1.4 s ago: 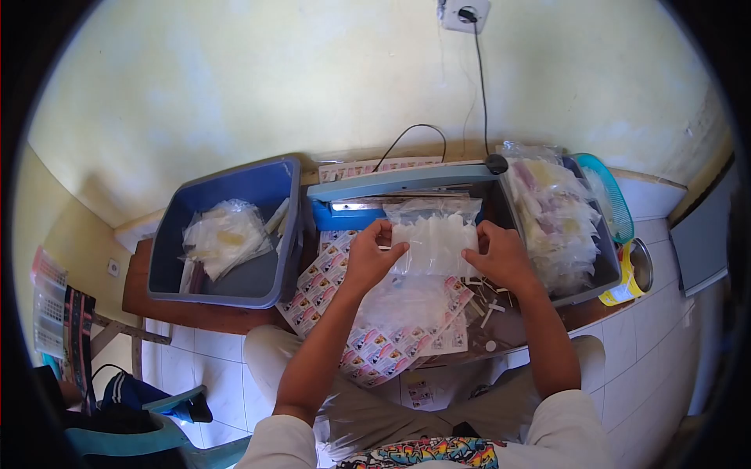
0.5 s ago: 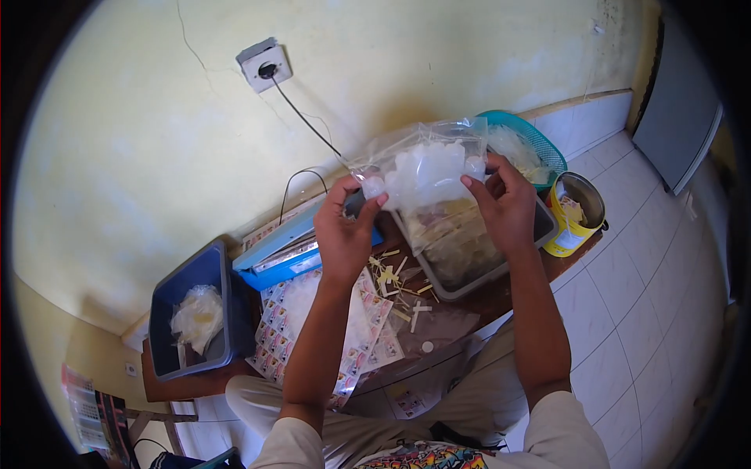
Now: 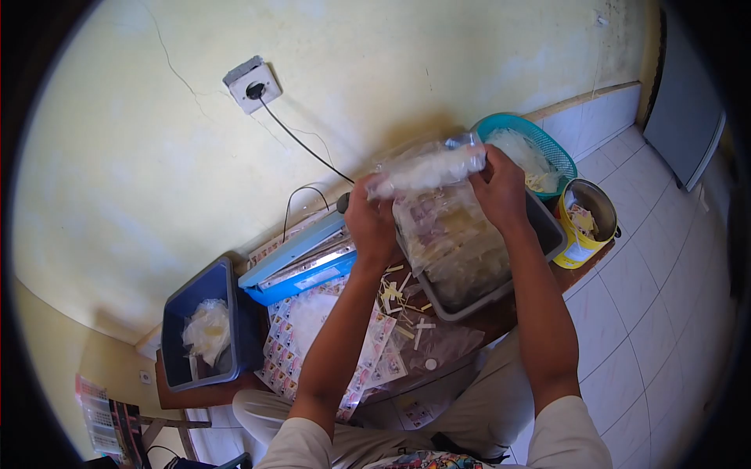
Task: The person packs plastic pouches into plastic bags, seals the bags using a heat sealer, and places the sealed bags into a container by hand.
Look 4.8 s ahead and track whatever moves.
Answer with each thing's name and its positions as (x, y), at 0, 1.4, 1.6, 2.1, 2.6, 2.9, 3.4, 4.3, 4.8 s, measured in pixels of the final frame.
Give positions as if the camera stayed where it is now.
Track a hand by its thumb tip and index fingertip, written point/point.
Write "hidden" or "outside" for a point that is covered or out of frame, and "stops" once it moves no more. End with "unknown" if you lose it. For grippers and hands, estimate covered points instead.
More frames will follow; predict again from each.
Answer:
clear bag filled with white pouches: (427, 168) (423, 168) (424, 168) (417, 156) stops
clear plastic bag: (312, 319) (312, 319) (312, 319) (312, 319) (312, 319) (312, 319) (312, 319) (323, 334) (316, 339)
left hand: (388, 191)/(378, 179) (412, 210)/(405, 189) (412, 220)/(404, 197) (402, 232)/(392, 208) (350, 304)/(340, 286) (317, 331)/(310, 316) (314, 346)/(308, 335) (331, 358)/(328, 349) (333, 357)/(329, 344)
right hand: (469, 171)/(470, 153) (464, 176)/(469, 158) (464, 181)/(468, 160) (460, 192)/(464, 169) (375, 293)/(364, 282) (355, 324)/(346, 317) (339, 345)/(331, 338) (353, 341)/(351, 337) (343, 345)/(345, 340)

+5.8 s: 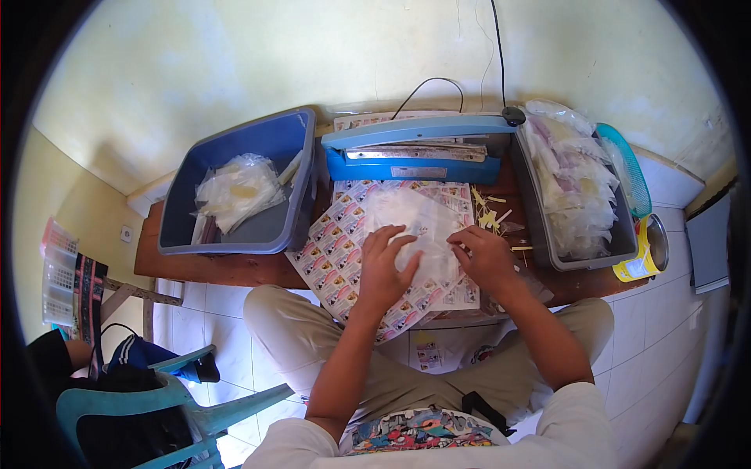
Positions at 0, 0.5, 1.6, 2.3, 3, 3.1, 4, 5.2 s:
clear plastic bag: (422, 236) (422, 233) (422, 235) (421, 233) (421, 234) (421, 234) (409, 252) (409, 252)
left hand: (412, 255)/(412, 238) (412, 252)/(419, 246) (408, 255)/(410, 242) (414, 255)/(415, 248) (389, 255)/(399, 246) (388, 257)/(396, 250) (417, 264)/(404, 241) (255, 183)/(260, 177)
right hand: (452, 251)/(455, 243) (451, 252)/(449, 239) (445, 256)/(442, 246) (442, 261)/(436, 240) (461, 248)/(451, 241) (462, 249)/(452, 243) (450, 263)/(452, 234) (286, 172)/(278, 163)

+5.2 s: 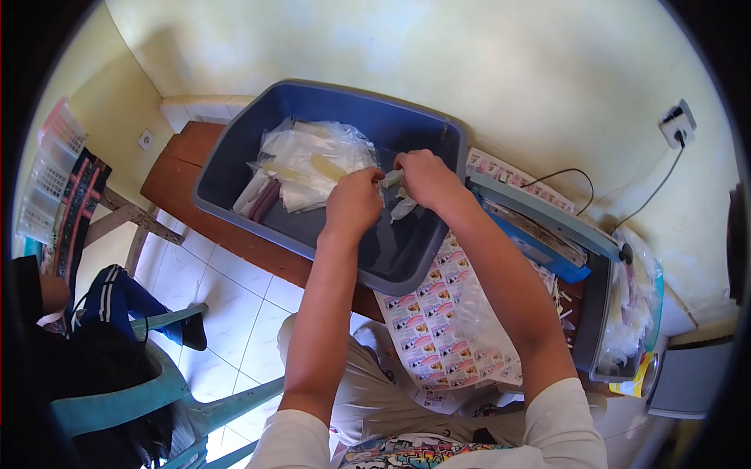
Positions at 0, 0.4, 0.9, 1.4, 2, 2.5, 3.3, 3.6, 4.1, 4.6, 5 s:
clear plastic bag: (479, 317) (479, 317) (479, 317) (479, 317) (479, 317) (479, 317) (479, 317) (508, 309) (511, 310) (515, 312) (510, 307)
pale yellow narrow pouch: hidden hidden (381, 190) (360, 173) (421, 191) (535, 277) (534, 347) (534, 331) (532, 321) (537, 314) (526, 300)
left hand: (372, 181)/(378, 175) (372, 205)/(371, 197) (367, 202)/(368, 194) (353, 181)/(339, 155) (409, 181)/(393, 171) (514, 288)/(513, 260) (519, 335)/(517, 330) (509, 338)/(522, 331) (491, 337)/(512, 332) (484, 337)/(511, 328) (480, 329)/(504, 305)
right hand: (408, 183)/(401, 167) (413, 196)/(410, 193) (394, 193)/(394, 186) (380, 181)/(374, 176) (414, 203)/(420, 176) (538, 292)/(542, 269) (529, 355)/(538, 343) (530, 333)/(540, 330) (523, 342)/(540, 335) (533, 334)/(547, 321) (527, 327)/(536, 312)

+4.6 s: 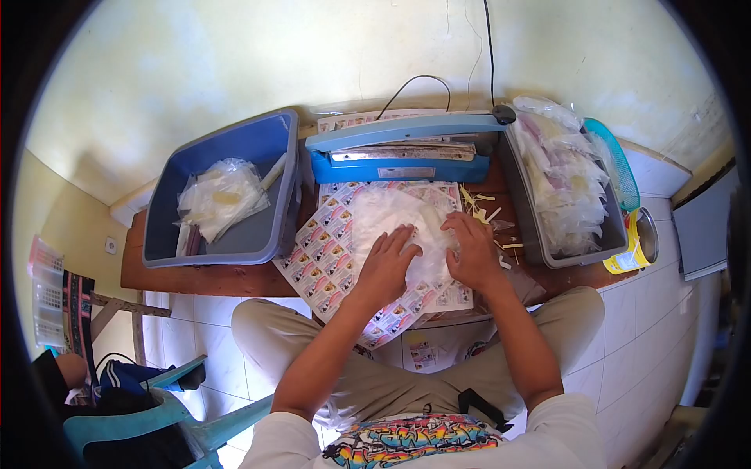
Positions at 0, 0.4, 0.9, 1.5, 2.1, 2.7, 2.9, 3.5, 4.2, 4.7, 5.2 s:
clear plastic bag: (427, 237) (422, 235) (400, 249) stops
pale yellow narrow pouch: (433, 225) (424, 218) stops
pale yellow narrow pouch: (273, 172) (273, 172) (273, 172) (273, 172) (269, 177) (275, 186) (277, 188) (255, 186) (256, 159) (378, 190) (438, 235)
left hand: (398, 273)/(417, 252) (392, 267)/(400, 233) (400, 260)/(393, 224) (239, 182)/(238, 168) (238, 189)/(240, 176) (245, 196)/(243, 189) (244, 197)/(244, 189) (235, 197)/(237, 186) (229, 180)/(236, 162) (310, 187)/(327, 168) (421, 268)/(418, 241)
right hand: (446, 248)/(447, 228) (444, 245)/(443, 226) (433, 262)/(436, 227) (281, 195)/(269, 165) (276, 161)/(273, 164) (280, 171)/(281, 169) (280, 172)/(280, 170) (253, 188)/(256, 180) (246, 165)/(236, 154) (385, 200)/(370, 180) (455, 249)/(446, 231)

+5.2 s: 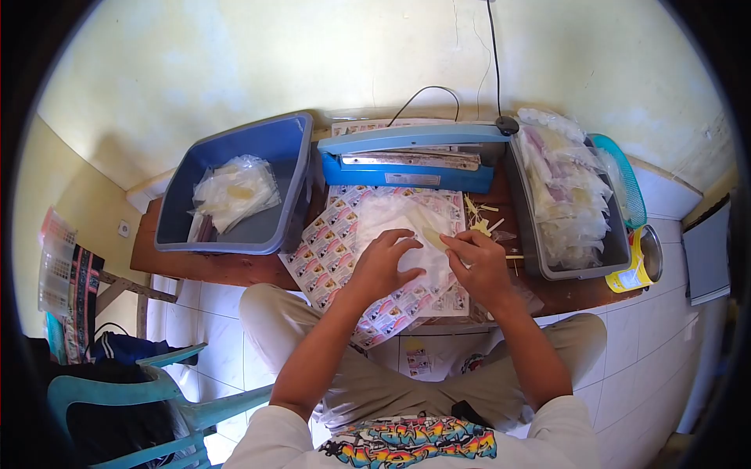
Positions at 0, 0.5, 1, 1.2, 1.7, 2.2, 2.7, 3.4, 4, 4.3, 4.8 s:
clear plastic bag: (426, 240) (425, 236) (424, 227) (422, 224) (423, 225) (420, 231) (419, 230) (359, 250) stops
pale yellow narrow pouch: (438, 240) (430, 265) (425, 235) (415, 221) (412, 219) (411, 224) (410, 222) hidden hidden hidden hidden
left hand: (419, 271)/(417, 245) (416, 232)/(411, 230) (420, 255)/(416, 250) (418, 256)/(415, 249) (420, 251)/(412, 249) (409, 246)/(400, 214) (410, 242)/(400, 216) (305, 206)/(298, 190) (252, 197)/(252, 194) (256, 205)/(255, 205) (251, 201)/(250, 202)
right hand: (451, 254)/(443, 236) (447, 276)/(435, 263) (430, 256)/(435, 247) (425, 262)/(430, 246) (436, 249)/(438, 223) (427, 254)/(430, 223) (423, 259)/(427, 225) (350, 234)/(345, 197) (287, 189)/(288, 177) (298, 212)/(302, 196) (296, 199)/(294, 196)

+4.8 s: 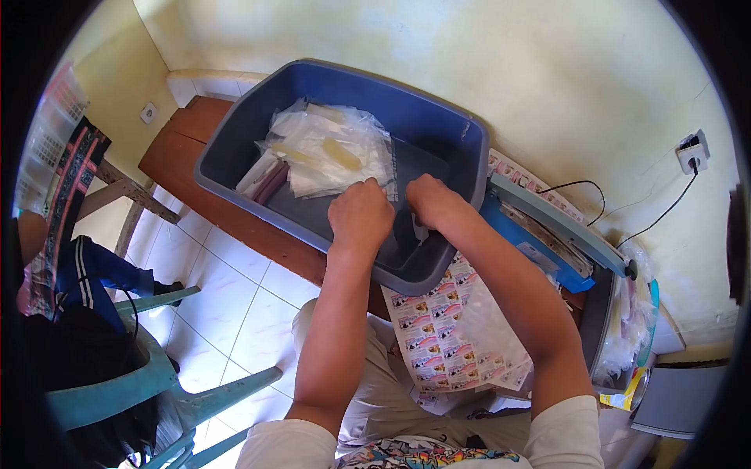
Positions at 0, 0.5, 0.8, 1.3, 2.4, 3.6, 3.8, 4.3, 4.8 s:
clear plastic bag: (489, 324) (489, 324) (489, 324) (489, 324) (529, 314) (525, 309) stops
small whitish narrow pouch: (419, 225) (396, 197) (391, 196) (446, 202) (554, 371) (514, 337) (517, 335) hidden hidden
left hand: (382, 194)/(373, 189) (380, 189)/(372, 184) (375, 186)/(369, 182) (415, 185)/(421, 171) (516, 329)/(518, 320) (508, 331)/(505, 325) (500, 333)/(506, 325) stops
right hand: (426, 214)/(419, 205) (407, 202)/(398, 194) (401, 196)/(388, 187) (459, 206)/(451, 195) (544, 362)/(547, 356) (512, 339)/(514, 333) (511, 353)/(514, 340) (513, 333)/(533, 315) (518, 332)/(532, 313)

